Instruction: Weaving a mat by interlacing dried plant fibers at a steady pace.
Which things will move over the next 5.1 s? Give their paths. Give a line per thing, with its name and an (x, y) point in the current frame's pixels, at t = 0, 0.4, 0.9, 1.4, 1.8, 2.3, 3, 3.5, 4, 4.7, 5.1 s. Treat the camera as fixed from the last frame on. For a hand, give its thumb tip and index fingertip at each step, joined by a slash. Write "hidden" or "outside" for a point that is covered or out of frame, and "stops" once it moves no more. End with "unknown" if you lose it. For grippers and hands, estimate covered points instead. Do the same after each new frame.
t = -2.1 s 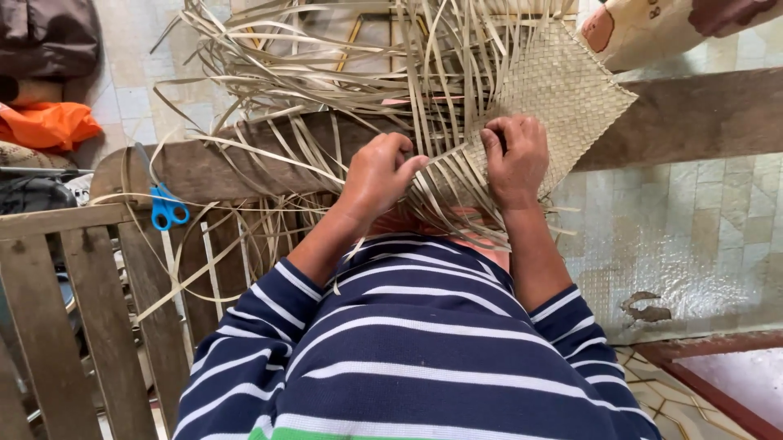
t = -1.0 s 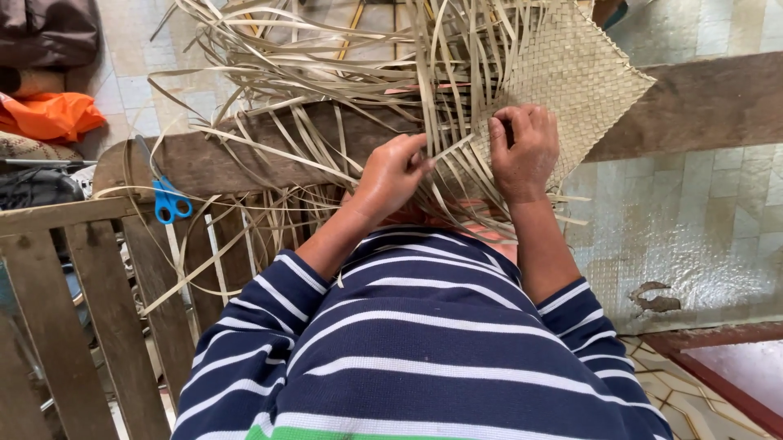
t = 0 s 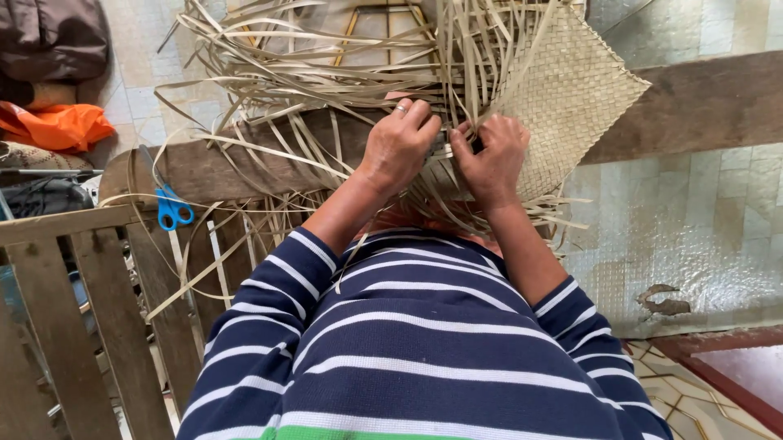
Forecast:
partly woven straw mat with loose fiber ends: (548, 100) (550, 103) (554, 98) (549, 96) (551, 91) (563, 86) (554, 96) (558, 99) (553, 97) (560, 90) (559, 93)
left hand: (431, 117)/(431, 127) (383, 105)/(376, 111) (260, 118)/(236, 96) (449, 154)/(430, 136) (483, 66)/(460, 45) unknown
right hand: (449, 131)/(464, 132) (448, 134)/(464, 135) (466, 138)/(479, 114) (456, 131)/(473, 114) (455, 129)/(473, 115) (463, 125)/(477, 114) (481, 130)/(481, 122) (486, 133)/(482, 127) (484, 131)/(481, 126) (479, 123)/(489, 113) (492, 120)/(495, 117)

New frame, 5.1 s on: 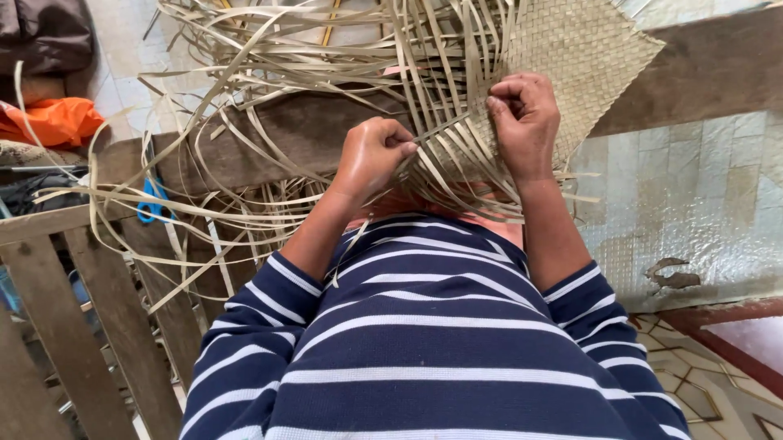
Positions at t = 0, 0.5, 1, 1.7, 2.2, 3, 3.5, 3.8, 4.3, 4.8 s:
partly woven straw mat with loose fiber ends: (563, 67) (567, 64) (563, 64) (565, 62) (553, 72) (553, 80) (561, 76) (561, 78) (560, 82) (579, 76)
left hand: (412, 151)/(411, 148) (423, 147)/(422, 145) (406, 161)/(396, 156) (423, 142)/(423, 144) (427, 144)/(429, 138) (430, 140)/(434, 137) (439, 145)/(445, 134) (439, 146)/(444, 138) (441, 145)/(437, 138) (454, 141)/(449, 140)
right hand: (491, 100)/(493, 97) (494, 99)/(493, 97) (488, 96)/(503, 92) (486, 96)/(502, 91) (431, 125)/(431, 123) (439, 173)/(449, 170) (472, 162)/(481, 153) (442, 170)/(454, 174) (443, 177)/(454, 179) (459, 144)/(460, 142)

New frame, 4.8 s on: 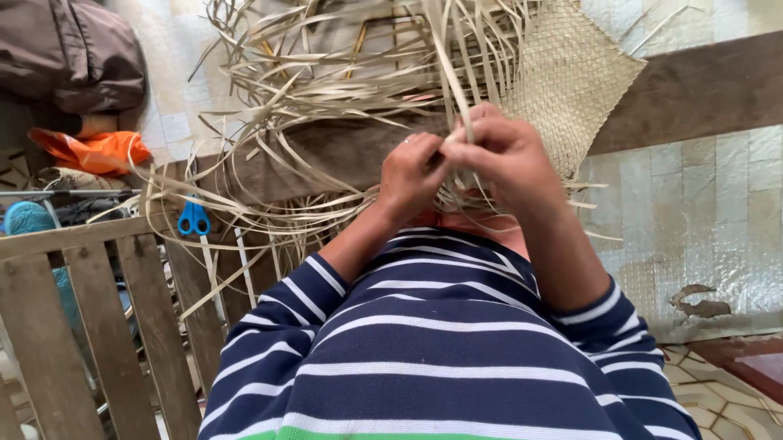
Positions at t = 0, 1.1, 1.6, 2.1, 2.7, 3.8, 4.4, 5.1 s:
partly woven straw mat with loose fiber ends: (555, 93) (544, 88) (538, 92) (538, 99) (543, 92) (535, 99) stops
left hand: (451, 156)/(447, 155) (448, 165)/(443, 155) (444, 160)/(444, 156) (445, 166)/(446, 165) (456, 170)/(451, 165) (455, 166)/(453, 166) (452, 172)/(453, 163) (456, 162)/(448, 167)
right hand: (452, 155)/(453, 153) (434, 130)/(442, 131) (452, 206)/(455, 199) (455, 172)/(459, 169) (444, 143)/(453, 140) (457, 173)/(470, 175) (449, 146)/(460, 145) (473, 180)/(494, 175)

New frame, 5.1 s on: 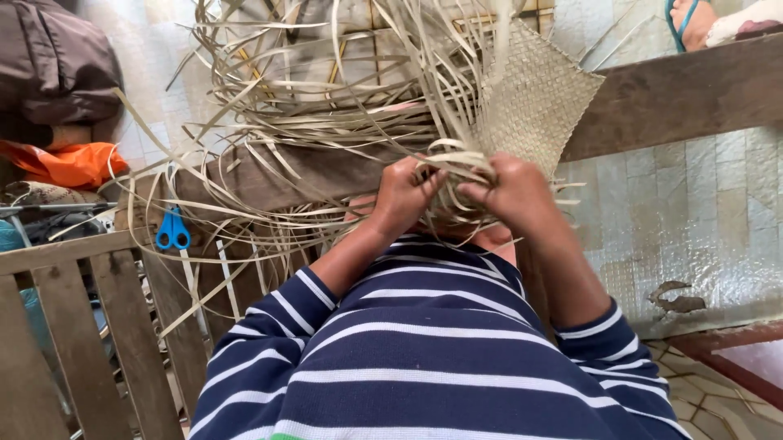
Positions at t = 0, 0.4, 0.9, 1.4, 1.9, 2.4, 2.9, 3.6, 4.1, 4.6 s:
partly woven straw mat with loose fiber ends: (521, 108) (529, 102) (522, 107) (519, 109) (516, 108) (510, 108) (514, 108) (515, 107) (513, 112) (511, 124)
left hand: (446, 171)/(438, 176) (457, 181)/(449, 176) (452, 176)/(446, 165) (444, 177)/(441, 173) (443, 173)/(447, 160) (442, 173)/(443, 165) (448, 166)/(443, 164) (444, 157)/(444, 157) (439, 132)/(440, 131) unknown
right hand: (463, 188)/(483, 183) (451, 166)/(458, 159) (453, 149)/(465, 145) (448, 163)/(455, 148) (479, 180)/(491, 163) (454, 187)/(462, 175) (450, 146)/(478, 142) (464, 181)/(479, 150) (487, 216)/(481, 186) (545, 300)/(548, 307)

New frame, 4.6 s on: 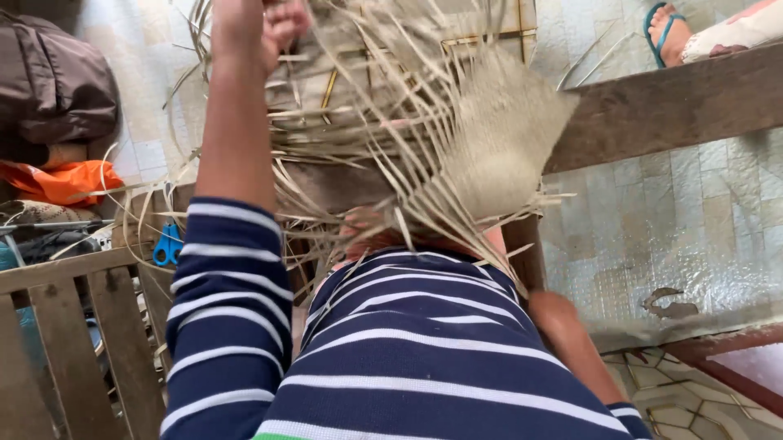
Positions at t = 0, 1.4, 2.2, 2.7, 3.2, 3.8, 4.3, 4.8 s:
partly woven straw mat with loose fiber ends: (499, 132) (495, 123) (503, 116) (499, 125) (494, 125) (498, 125) (483, 125) (486, 120)
right hand: (535, 305)/(538, 312) (435, 181)/(439, 176) (456, 183)/(456, 180) (481, 211)/(480, 209) (547, 279)/(546, 272) (495, 178)/(489, 159) (456, 171)/(444, 159) (418, 180)/(415, 167)

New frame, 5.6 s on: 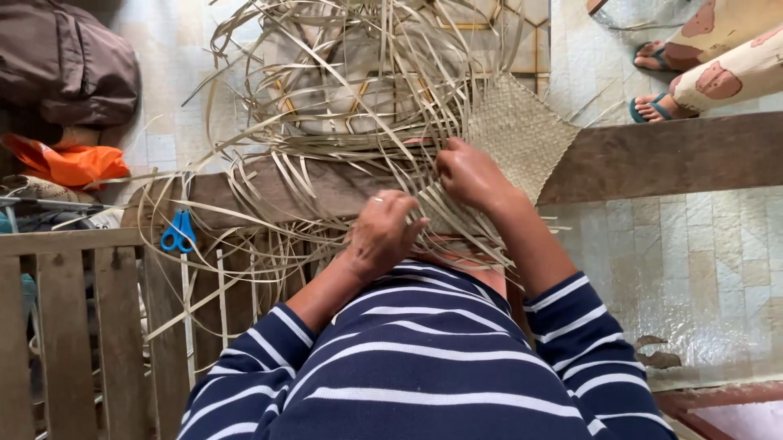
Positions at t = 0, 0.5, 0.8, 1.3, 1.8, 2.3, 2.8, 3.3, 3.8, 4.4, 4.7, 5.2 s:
left hand: (428, 216)/(419, 200) (449, 178)/(440, 148) (371, 28)/(364, 3) (438, 169)/(454, 153) (343, 80)/(343, 82) (424, 157)/(422, 157) (250, 140)/(255, 132) (351, 198)/(357, 188) (372, 214)/(366, 210) (424, 172)/(419, 173) (412, 184)/(408, 187) (404, 197)/(402, 191)
right hand: (445, 174)/(444, 173) (443, 176)/(446, 168) (445, 169)/(443, 166) (445, 172)/(445, 168) (437, 171)/(437, 170) (439, 171)/(439, 168) (436, 175)/(437, 176) (448, 162)/(456, 152) (442, 160)/(451, 156) (439, 164)/(449, 156) (438, 165)/(448, 156) (429, 170)/(452, 157)

